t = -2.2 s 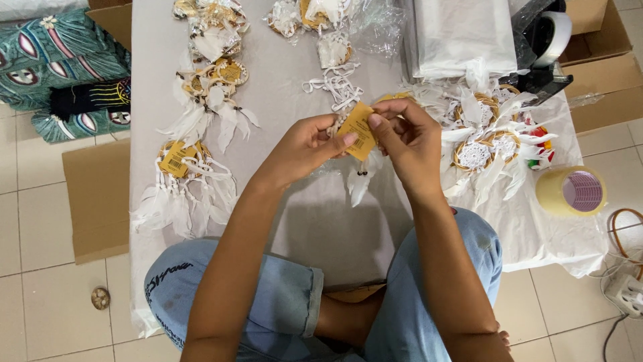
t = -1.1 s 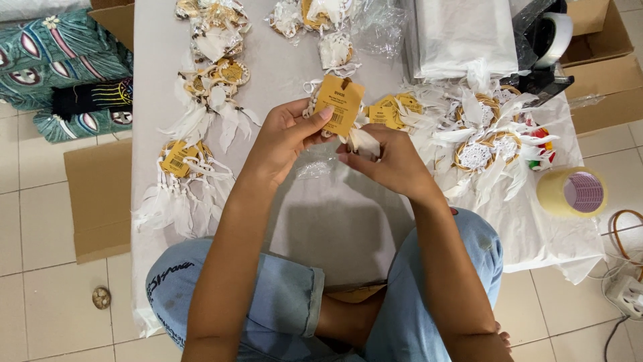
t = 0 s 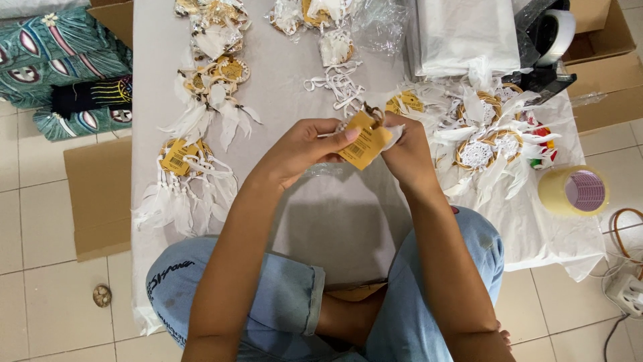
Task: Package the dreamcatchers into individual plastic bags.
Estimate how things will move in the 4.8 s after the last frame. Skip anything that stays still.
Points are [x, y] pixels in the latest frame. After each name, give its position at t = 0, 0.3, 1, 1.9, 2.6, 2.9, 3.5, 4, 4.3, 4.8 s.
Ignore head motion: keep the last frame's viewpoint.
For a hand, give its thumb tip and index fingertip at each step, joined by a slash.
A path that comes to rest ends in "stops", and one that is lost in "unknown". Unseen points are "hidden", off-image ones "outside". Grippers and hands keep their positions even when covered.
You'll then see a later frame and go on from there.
white feather dreamcatcher with yellow tag: [362, 139] [363, 140] [355, 130] [353, 134] [358, 144] [356, 142] [339, 114] [344, 122] [349, 128] [353, 133]
left hand: [358, 136]/[362, 136] [360, 136]/[365, 134] [353, 128]/[350, 112] [355, 132]/[353, 112] [358, 149]/[341, 98] [353, 143]/[351, 109] [337, 109]/[326, 86] [343, 116]/[334, 93] [353, 126]/[347, 105] [354, 132]/[344, 94]
right hand: [364, 135]/[364, 134] [356, 130]/[362, 125] [382, 118]/[376, 107] [399, 103]/[387, 76] [377, 114]/[358, 105] [384, 109]/[366, 93] [341, 169]/[338, 145] [370, 125]/[365, 111] [368, 114]/[367, 104] [369, 117]/[374, 98]

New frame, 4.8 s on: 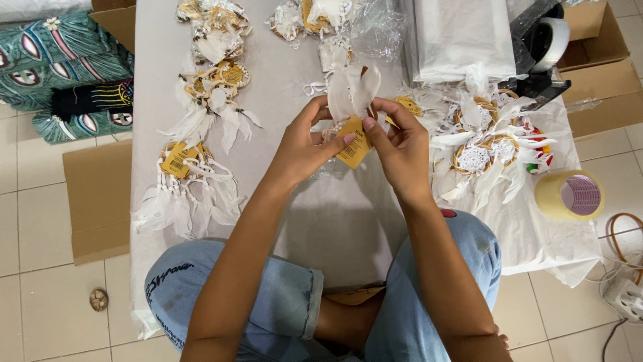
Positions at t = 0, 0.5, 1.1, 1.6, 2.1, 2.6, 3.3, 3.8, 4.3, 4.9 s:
white feather dreamcatcher with yellow tag: [351, 136] [348, 138] [345, 143] [348, 147] [350, 152] [348, 154] [349, 145] [367, 127] stops
small clear plastic bag: [325, 169] [325, 169] [325, 169] [325, 169] [325, 169] [325, 169] [325, 169] [325, 169] [316, 148] [325, 156]
left hand: [352, 136]/[342, 98] [349, 140]/[327, 89] [351, 141]/[345, 126] [348, 143]/[333, 115] [351, 147]/[342, 122] [350, 146]/[343, 130] [349, 123]/[344, 112] [308, 178]/[315, 138] [308, 179]/[320, 156] [313, 152]/[313, 146]
right hand: [366, 121]/[371, 102] [369, 122]/[368, 95] [353, 130]/[350, 111] [355, 133]/[355, 126] [360, 125]/[366, 126] [365, 126]/[351, 124] [351, 139]/[359, 133] [373, 123]/[384, 122] stops

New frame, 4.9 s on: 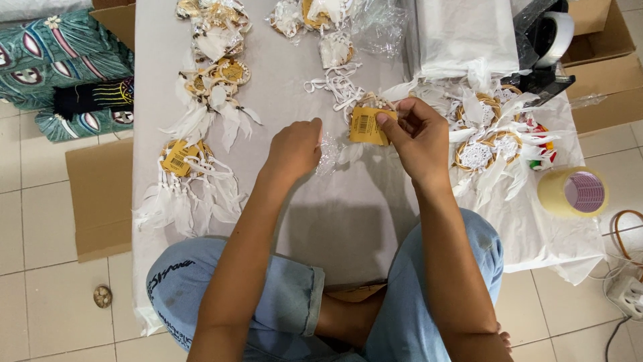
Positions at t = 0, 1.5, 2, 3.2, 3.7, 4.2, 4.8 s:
white feather dreamcatcher with yellow tag: [372, 122] [336, 105] [338, 101] [349, 110] [343, 106] [339, 103] [353, 118]
left hand: [313, 148]/[313, 142] [333, 104]/[319, 80] [337, 105]/[324, 81] [348, 113]/[339, 87] [343, 110]/[330, 84] [339, 105]/[326, 82] [355, 121]/[348, 93]
right hand: [375, 116]/[387, 117] [366, 133]/[356, 119] [360, 125]/[364, 116] [375, 111]/[386, 107] [398, 105]/[401, 89] [359, 131]/[374, 95] [365, 118]/[373, 86]

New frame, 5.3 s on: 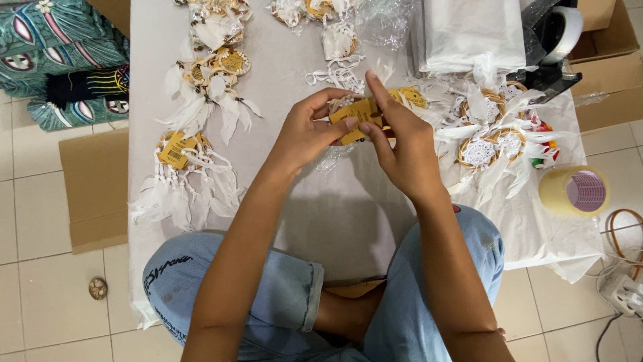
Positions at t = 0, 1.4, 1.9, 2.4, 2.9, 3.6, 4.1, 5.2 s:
white feather dreamcatcher with yellow tag: [357, 119] [378, 110] [380, 112] [365, 125] [372, 121] [400, 99] [388, 106] [373, 127]
small clear plastic bag: [330, 156] [322, 140] [315, 121] [340, 120] [347, 121] [333, 140] [354, 147] [346, 162]
left hand: [356, 122]/[355, 93] [334, 163]/[329, 139] [319, 142]/[321, 147] [347, 124]/[345, 118] [355, 131]/[356, 107] [338, 112]/[350, 92] [352, 125]/[350, 113] [356, 143]/[348, 132]
right hand: [364, 122]/[372, 76] [391, 110]/[399, 89] [389, 112]/[398, 91] [372, 123]/[376, 104] [378, 117]/[382, 102] [413, 99]/[422, 81] [398, 105]/[406, 85] [382, 124]/[382, 103]

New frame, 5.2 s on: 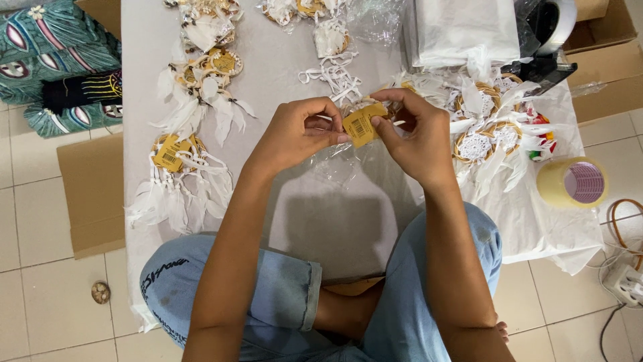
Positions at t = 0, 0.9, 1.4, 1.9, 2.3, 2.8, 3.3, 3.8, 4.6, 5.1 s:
white feather dreamcatcher with yellow tag: [366, 123] [350, 133] [347, 133] [339, 132] [337, 133] [336, 131] [341, 138] [340, 133] [345, 137] [344, 138]
small clear plastic bag: [339, 159] [339, 147] [336, 145] [335, 144] [334, 142] [335, 135] [343, 146] [344, 141] [349, 143] [350, 142]
left hand: [349, 139]/[341, 129] [339, 127]/[345, 102] [326, 122]/[341, 98] [327, 117]/[338, 87] [332, 116]/[342, 83] [353, 138]/[363, 81] [342, 172]/[353, 70] [335, 157]/[335, 110] [341, 155]/[348, 114] [342, 153]/[346, 108]
right hand: [375, 119]/[374, 98] [355, 131]/[360, 117] [356, 129]/[356, 119] [345, 132]/[340, 130] [346, 134]/[339, 132] [347, 128]/[351, 118] [345, 127]/[355, 113] [347, 121]/[360, 114] [351, 133]/[351, 119] [357, 122]/[355, 113]

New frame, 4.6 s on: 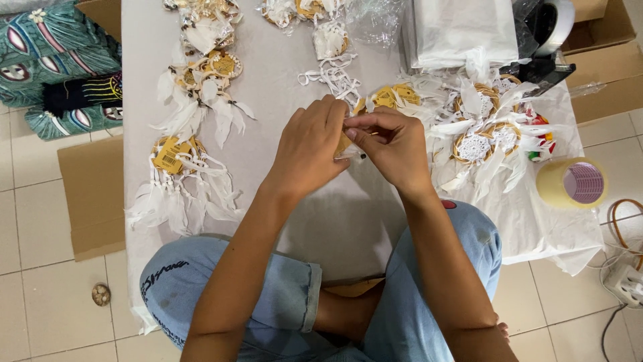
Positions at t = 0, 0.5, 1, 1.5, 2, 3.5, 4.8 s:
white feather dreamcatcher with yellow tag: [343, 138] [342, 138] [343, 136] [344, 135] [342, 135] [346, 137] [342, 122]
small clear plastic bag: [347, 144] [348, 142] [347, 141] [348, 138] [346, 136] [347, 131] [344, 119]
left hand: [339, 155]/[345, 115] [340, 153]/[344, 109] [338, 153]/[345, 108] [343, 142]/[347, 102] [353, 135]/[346, 95] [352, 143]/[360, 124] [359, 128]/[367, 93]
right hand: [348, 133]/[348, 119] [354, 122]/[353, 114] [358, 126]/[345, 116] [361, 131]/[343, 118] [356, 131]/[341, 111] [363, 113]/[369, 90] [353, 120]/[359, 124]

